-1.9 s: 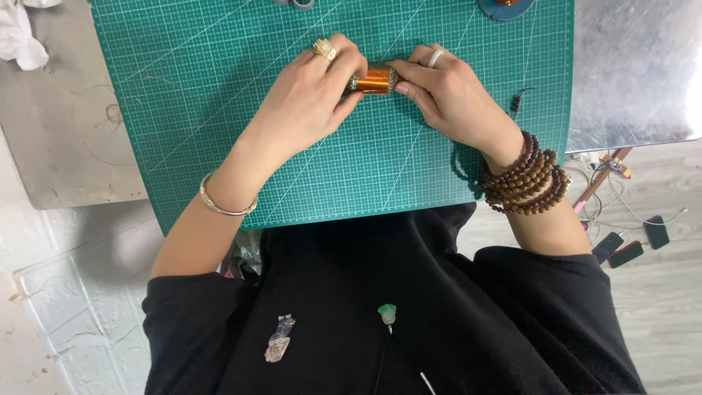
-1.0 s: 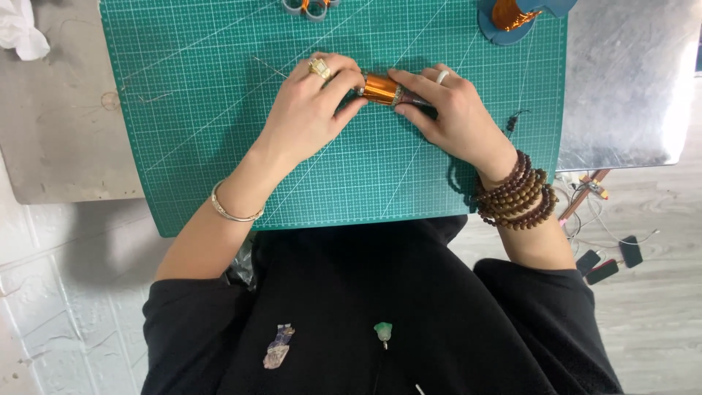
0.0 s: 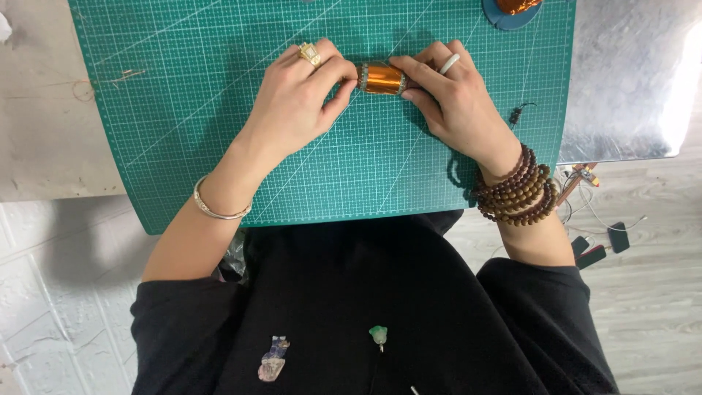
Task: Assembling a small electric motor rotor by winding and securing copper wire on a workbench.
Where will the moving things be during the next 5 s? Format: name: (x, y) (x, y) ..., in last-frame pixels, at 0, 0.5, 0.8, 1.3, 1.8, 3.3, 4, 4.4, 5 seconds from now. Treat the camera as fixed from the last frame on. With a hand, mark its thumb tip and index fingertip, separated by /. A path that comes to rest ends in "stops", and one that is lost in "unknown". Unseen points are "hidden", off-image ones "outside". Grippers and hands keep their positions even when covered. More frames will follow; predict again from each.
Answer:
left hand: (354, 75)/(349, 76) (356, 76)/(351, 78) (354, 77)/(351, 79) (356, 79)/(352, 80) (386, 85)/(377, 77) (382, 74)/(376, 81) (366, 76)/(359, 73) (369, 74)/(362, 72) (371, 70)/(367, 69)

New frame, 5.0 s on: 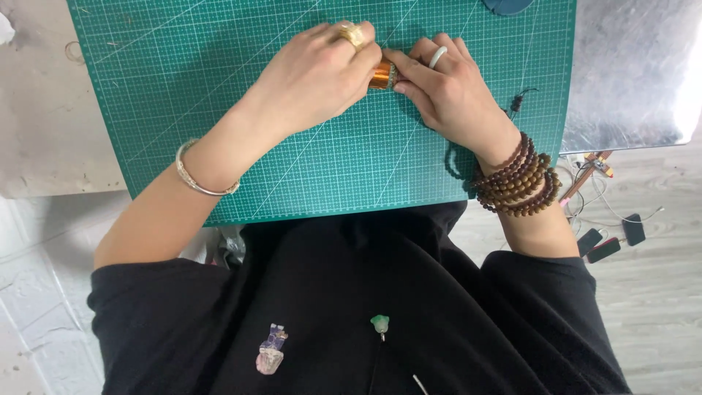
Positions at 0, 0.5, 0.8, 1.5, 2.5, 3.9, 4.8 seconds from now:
thin strand of copper wire: hidden hidden hidden hidden (279, 62) (310, 48) (315, 25)
left hand: (365, 60)/(361, 59) (366, 77)/(359, 75) (364, 78)/(355, 78) (365, 74)/(356, 72) (367, 86)/(356, 90) (386, 86)/(377, 108) (375, 90)/(368, 103)
right hand: (394, 81)/(384, 50) (393, 83)/(387, 50) (395, 80)/(388, 52) (394, 78)/(390, 49) (394, 80)/(388, 50) (397, 86)/(395, 62) (396, 85)/(388, 56)

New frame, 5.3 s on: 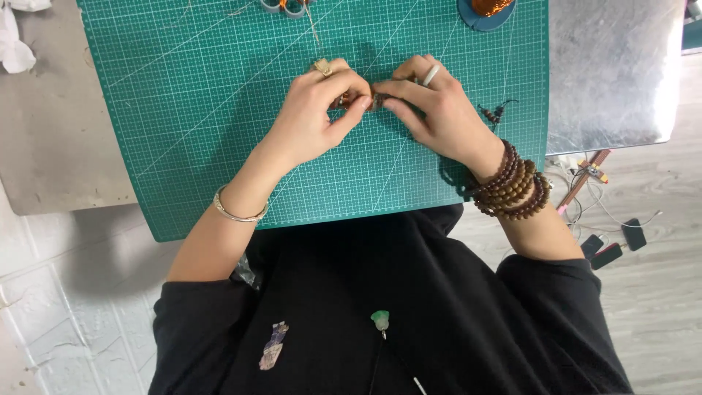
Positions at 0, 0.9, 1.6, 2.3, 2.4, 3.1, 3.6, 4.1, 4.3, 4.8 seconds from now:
copper-wound motor rotor: (363, 100) (360, 96) (366, 98) (361, 109) (362, 110) (355, 103) (361, 110) stops
thin strand of copper wire: (314, 33) (309, 49) (319, 45) (325, 40) (323, 38) (328, 28) (335, 30) (335, 37) (328, 26) (328, 33)
left hand: (370, 100)/(367, 106) (371, 122)/(369, 103) (364, 102)/(355, 107) (361, 101)/(358, 107) (359, 101)/(358, 106) (354, 104)/(354, 103) (358, 100)/(360, 100) (358, 100)/(359, 102) (357, 98)/(360, 98) (354, 99)/(352, 103)
right hand: (386, 103)/(376, 87) (376, 105)/(377, 96) (377, 106)/(379, 101) (372, 105)/(370, 101) (373, 109)/(370, 103) (377, 109)/(370, 102) (376, 110)/(369, 107) (374, 106)/(375, 108) (373, 101)/(375, 104) (370, 99)/(380, 104)

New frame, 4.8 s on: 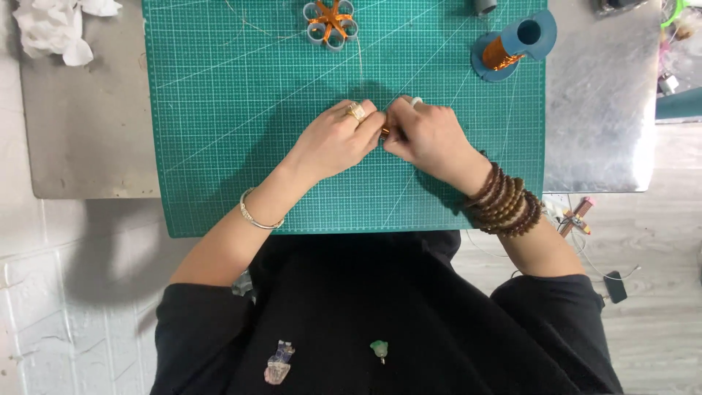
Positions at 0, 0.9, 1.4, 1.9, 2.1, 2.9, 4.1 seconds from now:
copper-wound motor rotor: (385, 129) (394, 128) (394, 130) (410, 121) stops
thin strand of copper wire: (361, 66) (445, 130) (453, 130) (348, 115) (327, 103) (350, 66) (281, 110)
left hand: (377, 122)/(374, 126) (384, 125)/(381, 128) (380, 133)/(374, 112) (333, 117)/(332, 113) (285, 89)/(275, 91) (149, 28)/outside (212, 64)/(236, 49)
right hand: (390, 125)/(398, 130) (468, 140)/(470, 143) (500, 139)/(499, 139) (504, 104)/(522, 102) (516, 122)/(522, 119) (552, 117)/(545, 92) (635, 134)/(627, 38)

